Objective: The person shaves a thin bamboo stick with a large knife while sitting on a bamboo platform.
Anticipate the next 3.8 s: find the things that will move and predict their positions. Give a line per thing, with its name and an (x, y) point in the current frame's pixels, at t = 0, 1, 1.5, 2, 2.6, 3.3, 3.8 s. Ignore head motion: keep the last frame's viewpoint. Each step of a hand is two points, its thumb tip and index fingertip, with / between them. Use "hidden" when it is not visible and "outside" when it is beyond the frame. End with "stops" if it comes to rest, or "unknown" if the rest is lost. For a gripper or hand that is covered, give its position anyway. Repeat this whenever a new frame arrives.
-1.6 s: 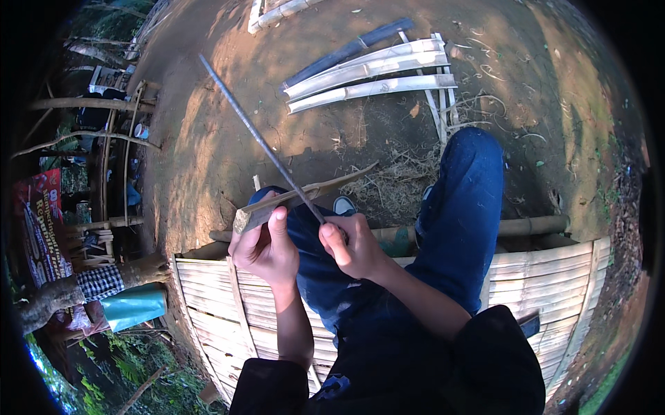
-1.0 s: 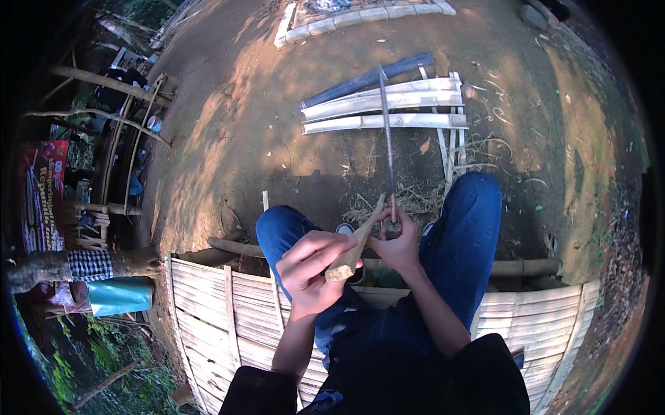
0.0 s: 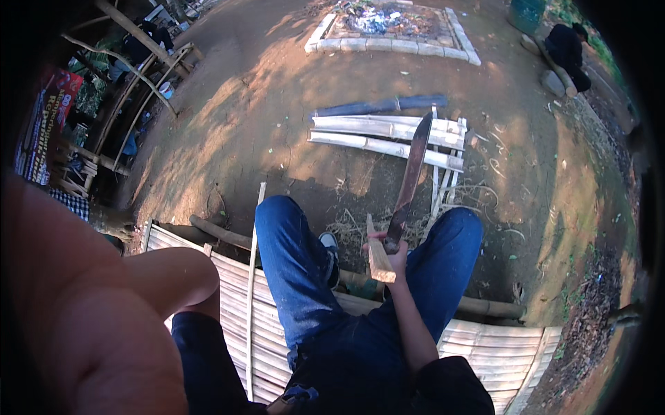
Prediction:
large knife: (410, 182) (389, 197) (358, 196) (346, 201) (348, 204) (352, 219) (353, 218)
thin tapered bamboo stick: (376, 252) (355, 216) hidden hidden hidden (304, 214) (306, 216)
left hand: (322, 403)/outside (360, 240)/(359, 262) (301, 204)/(323, 231) (291, 204)/(318, 232) (290, 198)/(314, 226) (287, 200)/(314, 224) (291, 205)/(312, 228)
right hand: (368, 245)/(372, 237) (362, 255)/(373, 238) (357, 269)/(341, 266) (355, 265)/(339, 274) (355, 260)/(343, 277) (359, 253)/(350, 273) (360, 253)/(351, 272)

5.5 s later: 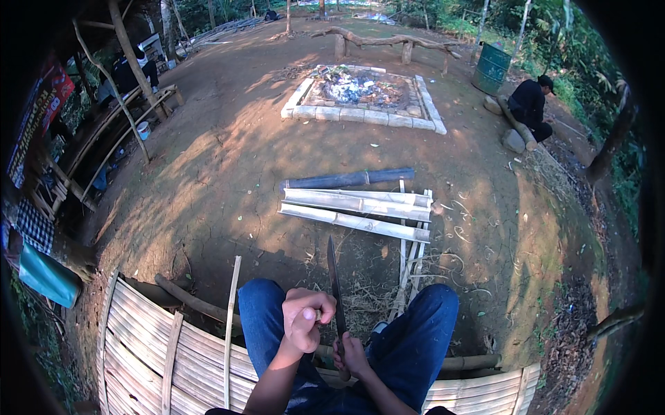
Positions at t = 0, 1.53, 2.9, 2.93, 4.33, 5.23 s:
large knife: (338, 301) (337, 305) (327, 286) (324, 281) (339, 289) (329, 278)
thin tapered bamboo stick: hidden (310, 313) (313, 294) (314, 294) (329, 279) (331, 281)
right hand: (345, 332)/(336, 350) (345, 330)/(329, 351) (333, 310)/(324, 331) (333, 309)/(323, 330) (339, 318)/(325, 331) (339, 309)/(329, 330)

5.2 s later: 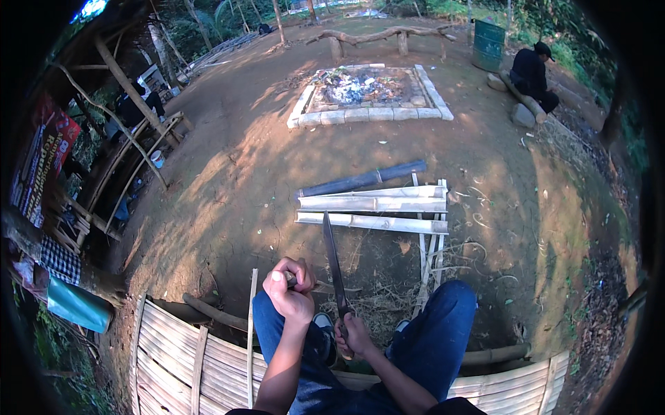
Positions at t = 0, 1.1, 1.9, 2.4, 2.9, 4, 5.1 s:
large knife: (338, 282) (339, 285) (353, 289) (323, 262) (366, 259) (348, 270) (359, 271)
thin tapered bamboo stick: (317, 286) (322, 288) (337, 291) (364, 305) (347, 284) (328, 294) (334, 290)
left hand: (275, 271)/(300, 282) (280, 269)/(303, 281) (295, 278)/(315, 288) (335, 291)/(350, 297) (295, 267)/(313, 278) (282, 284)/(305, 293) (282, 281)/(305, 290)
right hand: (349, 311)/(342, 333) (348, 317)/(338, 335) (354, 311)/(342, 331) (360, 307)/(377, 305) (367, 289)/(366, 311) (360, 297)/(360, 321) (359, 298)/(363, 315)

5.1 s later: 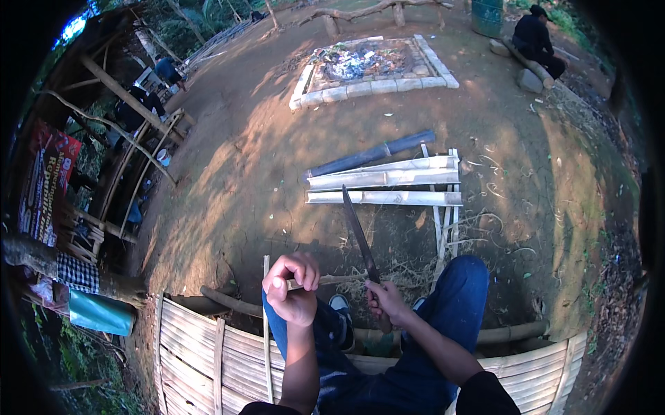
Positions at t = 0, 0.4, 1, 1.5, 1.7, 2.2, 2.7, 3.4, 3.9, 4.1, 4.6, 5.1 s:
large knife: (366, 252) (359, 256) (358, 256) (331, 263) (343, 255) (359, 246) (351, 253) (333, 259) (337, 254) (358, 260) (361, 268) (365, 264)
thin tapered bamboo stick: (330, 280) (331, 277) (330, 279) (327, 277) (330, 278) (327, 279) (326, 277) (332, 275) (333, 263) (336, 252) (340, 247) (358, 260)
left hand: (273, 276)/(302, 281) (274, 272)/(303, 277) (277, 275)/(304, 279) (271, 274)/(301, 276) (277, 277)/(304, 279) (270, 280)/(300, 280) (269, 277)/(301, 279) (277, 271)/(311, 280) (270, 250)/(304, 264) (262, 228)/(297, 236) (257, 211)/(289, 219) (262, 198)/(286, 212)
right hand: (368, 281)/(373, 298) (358, 290)/(369, 304) (357, 292)/(369, 306) (360, 298)/(363, 312) (356, 294)/(362, 311) (357, 293)/(365, 303) (357, 296)/(363, 308) (363, 293)/(360, 315) (358, 292)/(358, 314) (363, 279)/(357, 304) (365, 272)/(358, 297) (364, 268)/(356, 293)

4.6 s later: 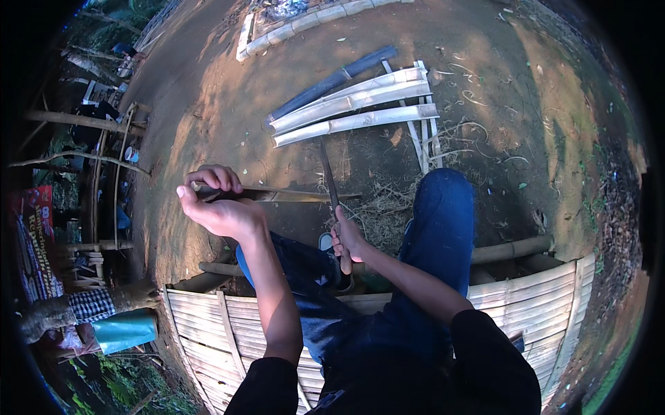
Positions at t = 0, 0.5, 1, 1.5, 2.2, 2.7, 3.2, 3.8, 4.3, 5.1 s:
large knife: (335, 204) (337, 199) (332, 197) (323, 206) (311, 212) (317, 206) (315, 208) (305, 205) (315, 207) (305, 213)
thin tapered bamboo stick: (279, 195) (317, 201) (329, 200) (301, 204) (289, 219) (285, 213) (274, 205) (280, 210) stops
left hand: (177, 188)/(214, 182) (175, 174)/(210, 176) (168, 171)/(211, 180) (157, 195)/(189, 194) (159, 235)/(191, 225) (161, 220)/(198, 217) (154, 203)/(185, 207) (162, 211)/(199, 215) (153, 222)/(189, 207) (153, 235)/(183, 209)
right hand: (340, 208)/(339, 236) (337, 203)/(335, 232) (328, 202)/(327, 231) (321, 213)/(328, 241) (325, 222)/(339, 245) (332, 222)/(343, 246) (323, 221)/(336, 247) (324, 226)/(335, 249) (330, 221)/(340, 246) (325, 226)/(336, 251)

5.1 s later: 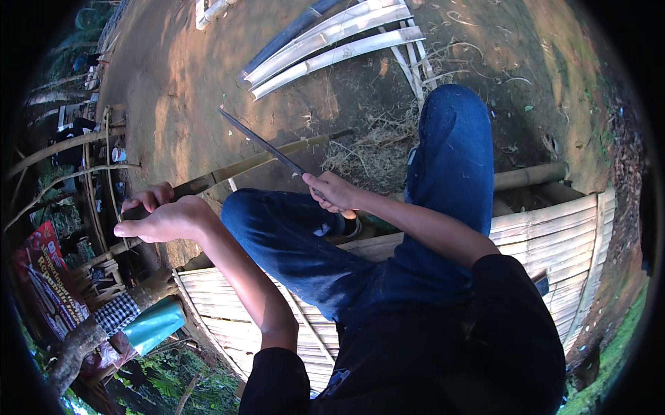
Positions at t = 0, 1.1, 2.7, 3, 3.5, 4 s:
large knife: (285, 160) (322, 149) (271, 164) (288, 156) (267, 163) (274, 161)
thin tapered bamboo stick: (241, 167) (223, 175) (246, 169) (249, 164) (250, 170) (256, 169)
left hand: (112, 234)/(138, 195) (121, 229)/(147, 201) (124, 233)/(155, 198) (124, 231)/(156, 197) (129, 242)/(160, 204) (131, 248)/(161, 211)
right hand: (309, 170)/(328, 195) (325, 154)/(342, 177) (309, 202)/(322, 200) (308, 208)/(319, 204) (305, 205)/(320, 204) (307, 199)/(316, 199)

